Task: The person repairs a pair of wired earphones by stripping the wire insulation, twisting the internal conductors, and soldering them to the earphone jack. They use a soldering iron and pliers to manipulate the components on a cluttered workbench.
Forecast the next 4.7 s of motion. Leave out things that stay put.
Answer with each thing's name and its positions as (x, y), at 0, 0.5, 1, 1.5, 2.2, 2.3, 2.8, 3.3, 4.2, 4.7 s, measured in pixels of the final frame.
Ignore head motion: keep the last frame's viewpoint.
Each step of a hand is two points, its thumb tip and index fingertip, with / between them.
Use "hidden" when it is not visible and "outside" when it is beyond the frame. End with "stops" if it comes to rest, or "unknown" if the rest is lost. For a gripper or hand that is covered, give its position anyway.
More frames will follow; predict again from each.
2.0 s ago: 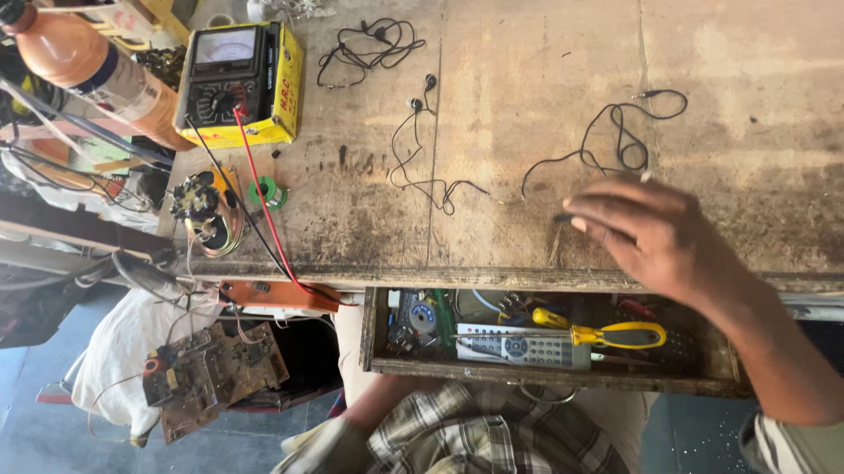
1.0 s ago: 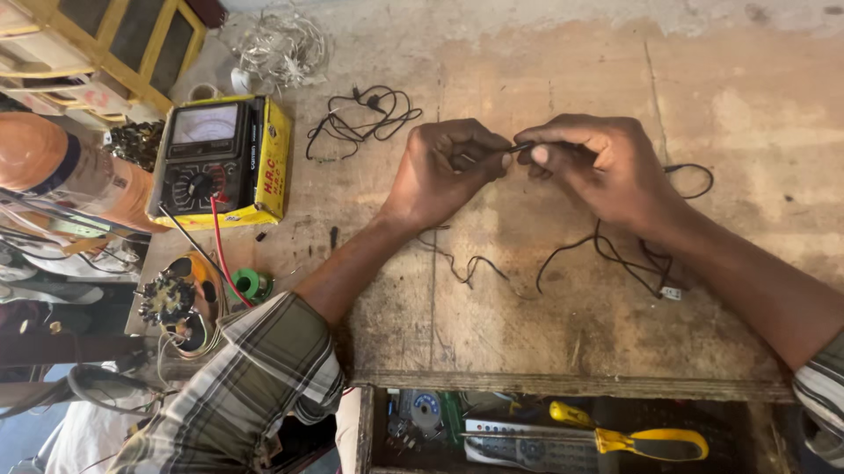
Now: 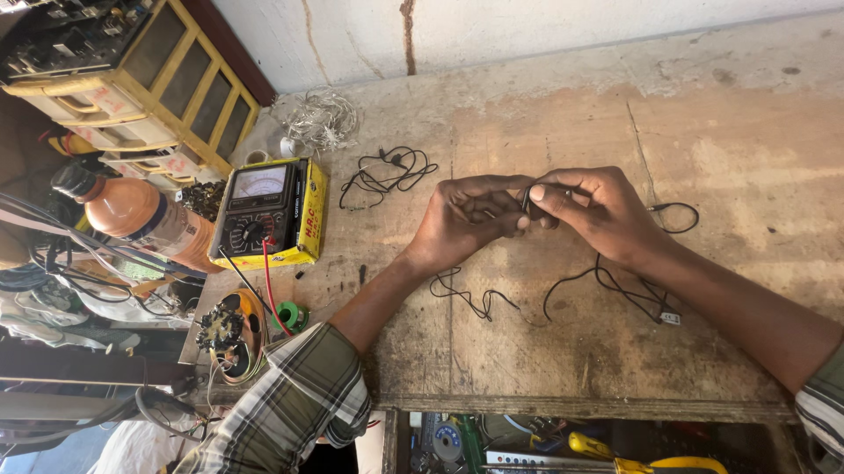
left hand: (522, 222)/(531, 180) (519, 215)/(519, 180) (512, 209)/(509, 198) (510, 201)/(512, 203) (515, 213)/(520, 202) (520, 223)/(520, 206) (524, 226)/(522, 211) (527, 222)/(525, 206) (529, 220)/(526, 204) (523, 227)/(526, 204)
right hand: (537, 200)/(525, 202) (536, 212)/(522, 204) (534, 217)/(519, 208) (532, 223)/(515, 205) (530, 221)/(521, 204) (529, 219)/(520, 210) (530, 215)/(524, 214) (529, 211)/(521, 207) (531, 213)/(527, 202) (538, 211)/(528, 215)

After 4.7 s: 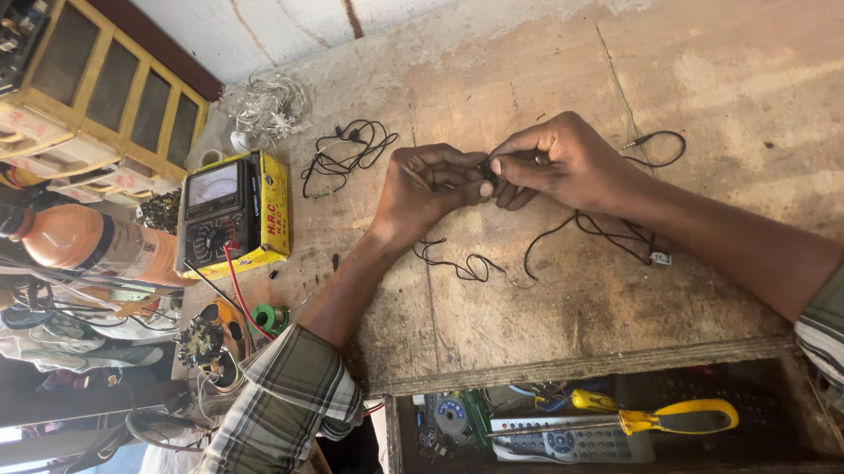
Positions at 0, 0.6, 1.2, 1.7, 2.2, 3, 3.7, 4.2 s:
black wired earphones with small green inline circuit board: (347, 151) (347, 151) (347, 151) (347, 151) (347, 151) (362, 149) (354, 157) (304, 140)
small black plastic casing half: (487, 170) (492, 175) hidden hidden (486, 179) (486, 191) stops
left hand: (486, 189)/(486, 165) (481, 182)/(487, 163) (474, 176)/(475, 159) (478, 183)/(473, 170) (471, 174)/(467, 168) (319, 179)/(323, 168) (318, 149)/(318, 140) (202, 99)/(198, 99)
right hand: (500, 170)/(491, 176) (503, 169)/(493, 172) (493, 179)/(483, 176) (507, 176)/(497, 171) (507, 179)/(499, 174) (508, 194)/(505, 187) (507, 184)/(511, 181) (507, 184)/(510, 181)

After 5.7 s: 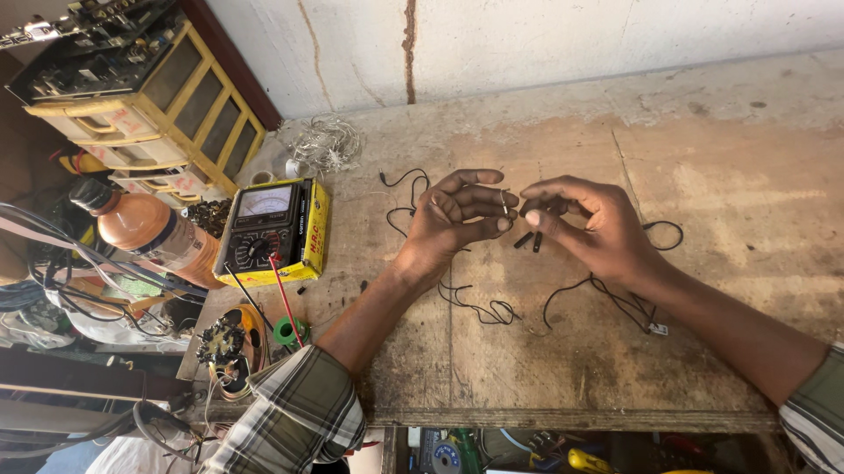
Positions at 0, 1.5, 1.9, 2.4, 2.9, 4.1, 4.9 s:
black wired earphones with small green inline circuit board: (505, 204) (518, 204) (524, 186) (499, 153) (506, 117) (526, 166) (516, 179)
left hand: (502, 223)/(499, 178) (500, 223)/(505, 192) (492, 216)/(494, 191) (428, 160)/(421, 144) (350, 144)/(353, 136) (466, 187)/(475, 157) (497, 199)/(508, 178)
right hand: (530, 220)/(524, 198) (547, 201)/(544, 198) (566, 182)/(564, 187) (561, 161)/(560, 159) (584, 107)/(583, 111) (559, 133)/(557, 131) (550, 168)/(546, 145)

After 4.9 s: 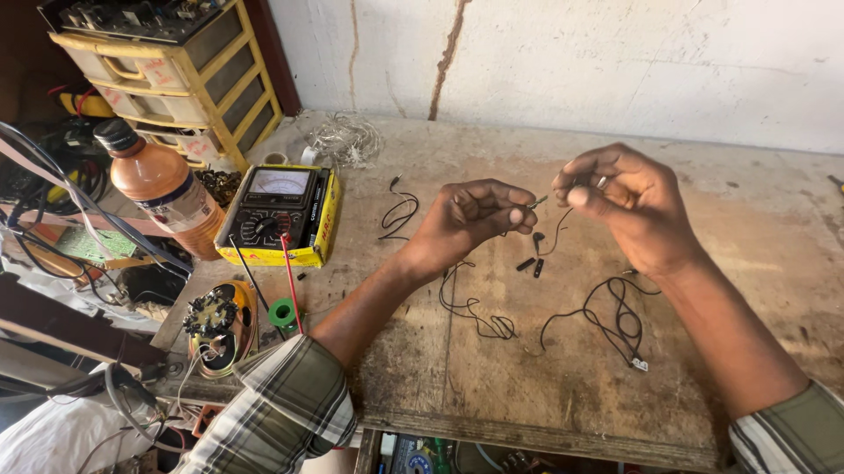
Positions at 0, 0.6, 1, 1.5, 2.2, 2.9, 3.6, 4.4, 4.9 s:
left hand: (517, 217)/(527, 202) (511, 208)/(529, 198) (511, 211)/(529, 203) (520, 223)/(525, 207) (516, 220)/(523, 207) (515, 219)/(519, 210) (514, 219)/(520, 209) (518, 222)/(521, 218) (520, 227)/(518, 223)
right hand: (572, 198)/(572, 177) (554, 215)/(548, 201) (551, 216)/(545, 206) (548, 222)/(547, 214) (543, 221)/(545, 215) (549, 217)/(553, 212) (552, 218)/(558, 216) (554, 210)/(548, 205) (557, 208)/(553, 201)

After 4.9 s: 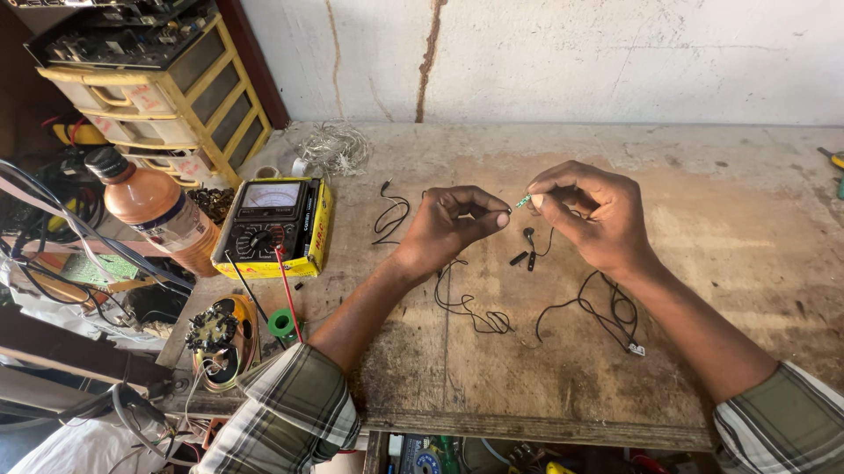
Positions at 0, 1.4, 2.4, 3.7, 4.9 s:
black wired earphones with small green inline circuit board: (522, 203) (559, 165) (529, 192) (531, 195) (525, 199)
left hand: (505, 221)/(503, 217) (411, 158)/(413, 137) (509, 217)/(515, 209) (509, 218)/(513, 212) (510, 219)/(506, 214)
right hand: (540, 199)/(535, 193) (579, 161)/(575, 157) (546, 192)/(541, 184) (550, 194)/(546, 189) (545, 200)/(543, 197)

